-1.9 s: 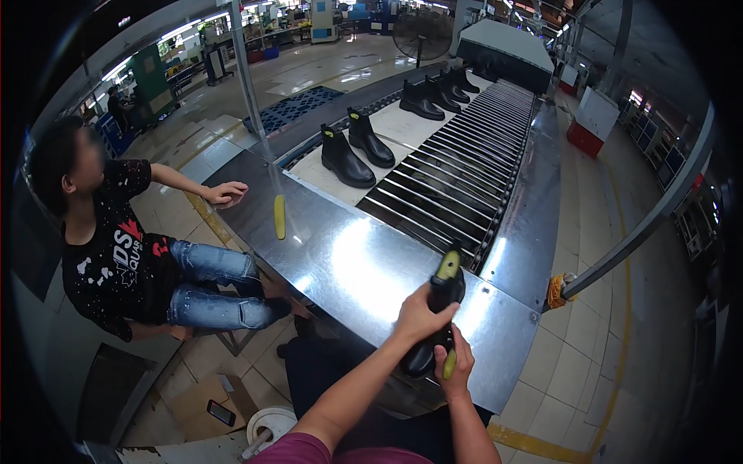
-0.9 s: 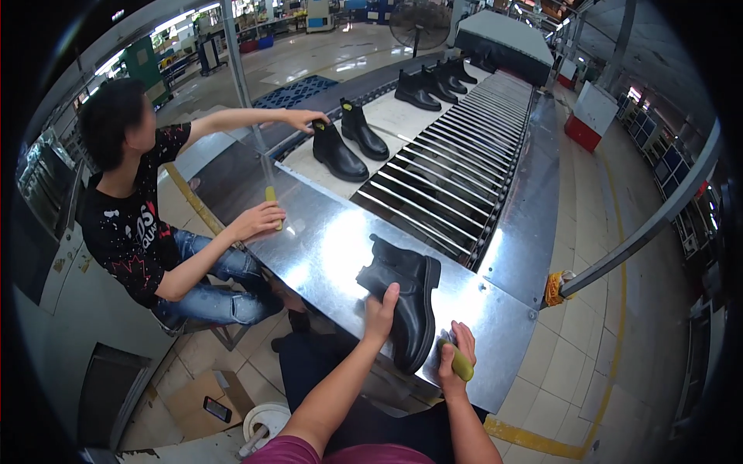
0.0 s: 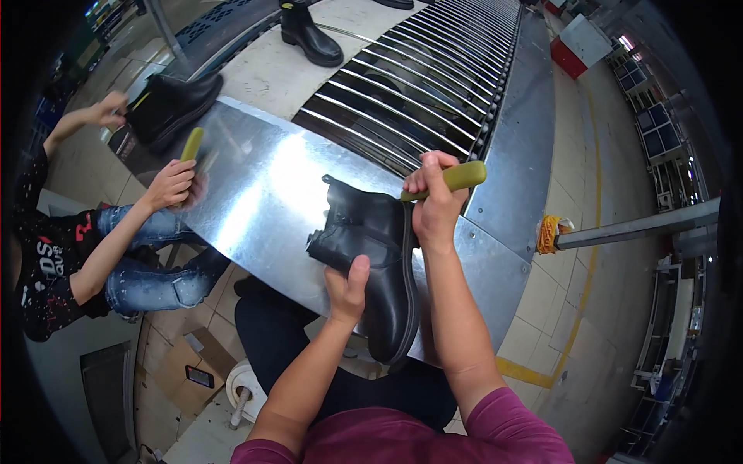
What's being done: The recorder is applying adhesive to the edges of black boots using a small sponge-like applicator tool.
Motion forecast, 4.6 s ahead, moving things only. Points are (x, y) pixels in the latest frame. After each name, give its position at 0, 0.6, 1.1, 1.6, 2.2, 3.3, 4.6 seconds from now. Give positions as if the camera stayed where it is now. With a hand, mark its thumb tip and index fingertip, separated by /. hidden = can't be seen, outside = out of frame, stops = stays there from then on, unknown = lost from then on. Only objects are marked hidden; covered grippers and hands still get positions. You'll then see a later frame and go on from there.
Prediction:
black ankle boot: (374, 258) (373, 255) (369, 255) (379, 255) (376, 259) (384, 270) (337, 358)
olive-green applicator stick: (447, 181) (454, 224) (449, 186) (431, 172) (452, 216) (472, 368) (403, 280)
left hand: (360, 260)/(362, 244) (362, 263)/(362, 248) (367, 261)/(365, 252) (377, 261)/(375, 248) (379, 258)/(369, 235) (392, 261)/(384, 241) (324, 379)/(319, 357)
right hand: (433, 157)/(427, 158) (430, 198)/(420, 204) (434, 159)/(426, 162) (405, 152)/(401, 155) (418, 201)/(415, 199) (475, 359)/(468, 327) (401, 244)/(387, 255)

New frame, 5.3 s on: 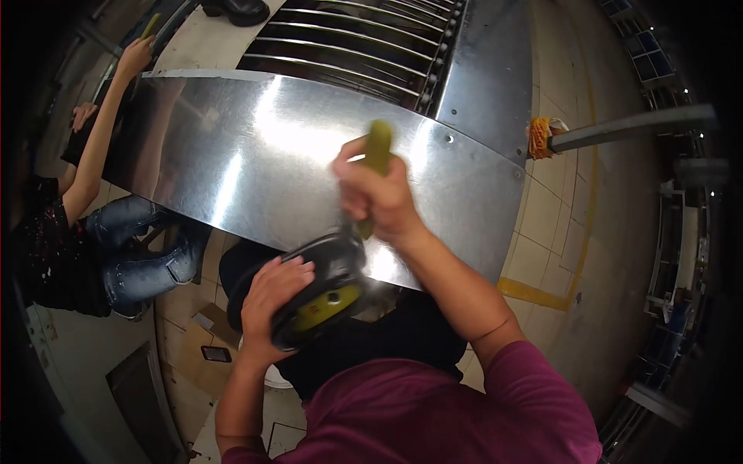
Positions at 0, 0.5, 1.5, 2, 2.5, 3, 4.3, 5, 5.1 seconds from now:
black ankle boot: (325, 278) (382, 251) (351, 201) (347, 192) (379, 198) (284, 278) (279, 294) (281, 298) (281, 302)
olive-green applicator stick: (374, 176) (493, 228) (303, 76) (256, 88) (425, 130) (322, 293) (289, 162) (257, 154) (249, 163)
left hand: (320, 311)/(312, 277) (367, 295)/(394, 279) (371, 272)/(405, 245) (375, 258)/(415, 227) (357, 175)/(374, 159) (256, 255)/(291, 267) (292, 263)/(277, 256) (289, 256)/(279, 254) (288, 257)/(280, 258)
right hand: (339, 166)/(341, 166) (473, 215)/(462, 213) (266, 92)/(282, 91) (224, 98)/(237, 99) (393, 131)/(399, 137) (300, 290)/(304, 279) (259, 174)/(268, 167) (234, 173)/(241, 167) (230, 184)/(234, 176)

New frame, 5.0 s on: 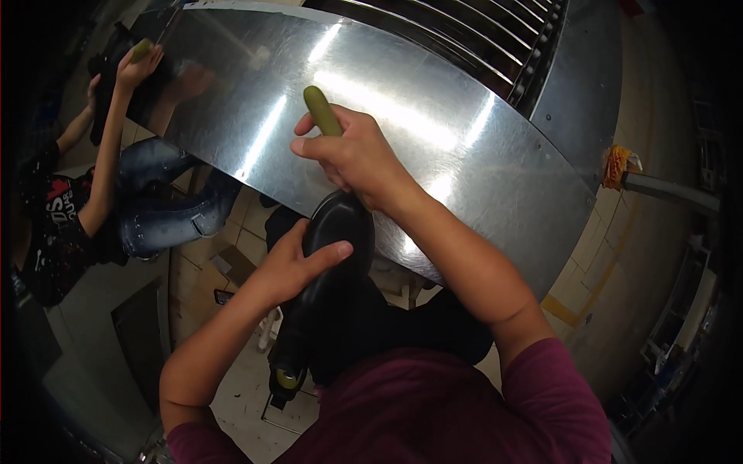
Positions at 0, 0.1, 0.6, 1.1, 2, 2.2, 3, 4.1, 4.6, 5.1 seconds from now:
black ankle boot: (325, 284) (324, 288) (320, 291) (305, 237) (355, 165) (351, 190) (396, 198) (329, 207) (336, 202) (344, 196)
olive-green applicator stick: (327, 125) (316, 135) (378, 188) (452, 214) (503, 180) (489, 189) (493, 168) (437, 179) (365, 111) (331, 44)
left hand: (347, 248)/(329, 235) (345, 248)/(329, 239) (281, 343)/(268, 320) (266, 297)/(236, 260) (445, 215)/(460, 165) (447, 236)/(449, 202) (370, 204)/(252, 200) (300, 238)/(286, 181) (315, 242)/(297, 176) (330, 234)/(303, 191)
right hand: (297, 144)/(304, 136) (290, 157)/(295, 145) (349, 198)/(325, 175) (437, 199)/(417, 179) (517, 146)/(503, 143) (489, 153)/(480, 153) (493, 136)/(481, 136) (397, 143)/(406, 143) (318, 94)/(335, 85) (289, 25)/(304, 22)

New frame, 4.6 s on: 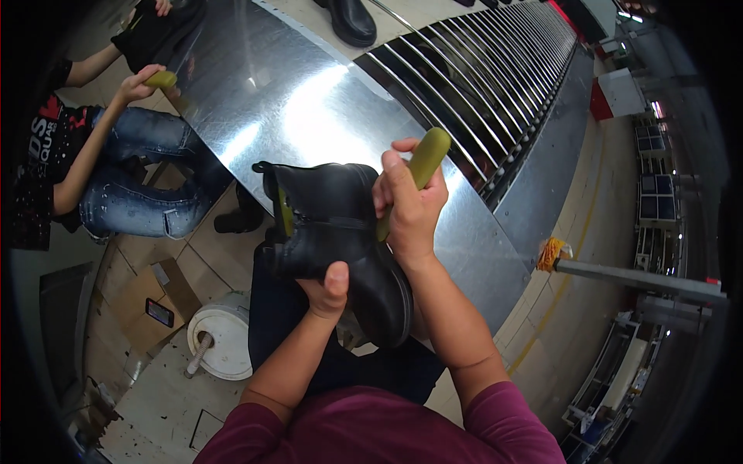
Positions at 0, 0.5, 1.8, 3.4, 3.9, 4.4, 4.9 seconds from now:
black ankle boot: (346, 241) (346, 237) (379, 236) hidden hidden hidden hidden
olive-green applicator stick: (413, 180) (406, 118) (462, 297) (479, 198) (487, 222) (488, 226) (478, 229)
left hand: (343, 270)/(322, 209) (343, 267)/(316, 223) (352, 165)/(357, 137) unknown
right hand: (388, 154)/(393, 150) (386, 86)/(390, 87) (449, 291)/(442, 289) (476, 184)/(469, 178) (485, 206)/(479, 200) (507, 210)/(487, 191) (480, 227)/(462, 195)

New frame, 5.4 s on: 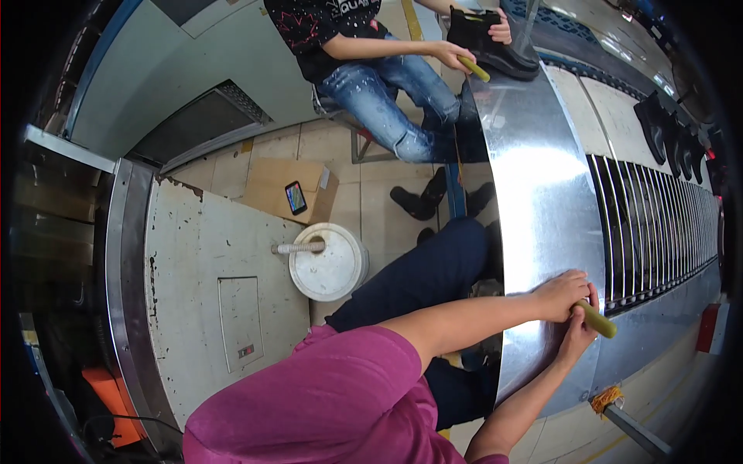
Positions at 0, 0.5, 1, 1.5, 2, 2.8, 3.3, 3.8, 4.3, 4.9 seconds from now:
olive-green applicator stick: (592, 317) (637, 268) (630, 191) (627, 190) (633, 218) (593, 187) (604, 208) (596, 211) (598, 219) (605, 217)
left hand: (576, 311)/(585, 302) (621, 267)/(629, 260) (630, 199)/(629, 185) (632, 203)/(626, 192) (635, 236)/(634, 216) (607, 180)/(610, 180) (617, 194)/(619, 219) (612, 187)/(611, 177) (616, 194)/(623, 195) (623, 205)/(626, 204)
right hand: (582, 308)/(592, 290) (590, 311)/(591, 298) (591, 318)/(593, 309) (620, 238)/(625, 233) (616, 241)/(627, 239) (591, 231)/(600, 224) (587, 225)/(598, 222) (585, 224)/(596, 212) (581, 222)/(589, 213) (584, 222)/(587, 215)

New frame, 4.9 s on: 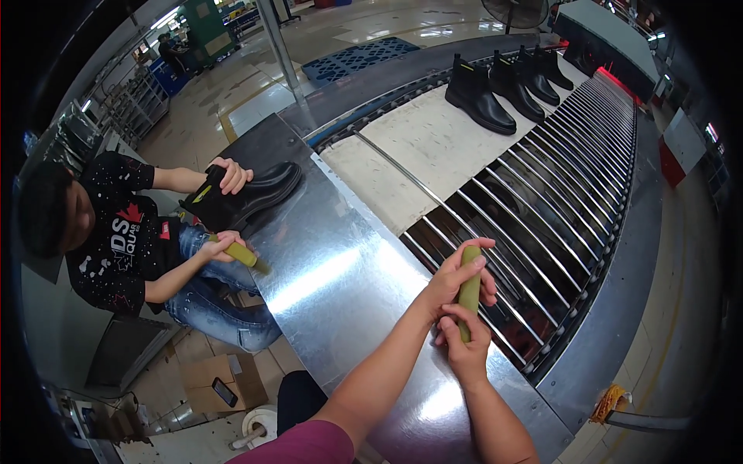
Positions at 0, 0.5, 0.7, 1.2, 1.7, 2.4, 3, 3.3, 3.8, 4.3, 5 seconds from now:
olive-green applicator stick: (468, 292) (467, 288) (464, 298) (478, 334) (484, 314) (462, 272) (454, 270) (469, 276) (479, 269) (458, 240) (489, 254)
left hand: (484, 261)/(493, 243) (472, 253)/(475, 228) (475, 254)/(480, 249) (488, 261)/(500, 298) (494, 291)/(515, 289) (476, 267)/(481, 285) (472, 268)/(477, 285) (492, 290)/(503, 298) (495, 292)/(510, 278) (477, 252)/(473, 228) (498, 260)/(500, 242)
right hand: (444, 321)/(444, 309) (457, 313)/(474, 288) (453, 314)/(473, 288) (461, 311)/(479, 289) (451, 318)/(454, 310) (467, 308)/(470, 291) (451, 315)/(452, 302) (466, 317)/(470, 303) (468, 311)/(478, 293) (466, 310)/(449, 314) (459, 310)/(450, 316)

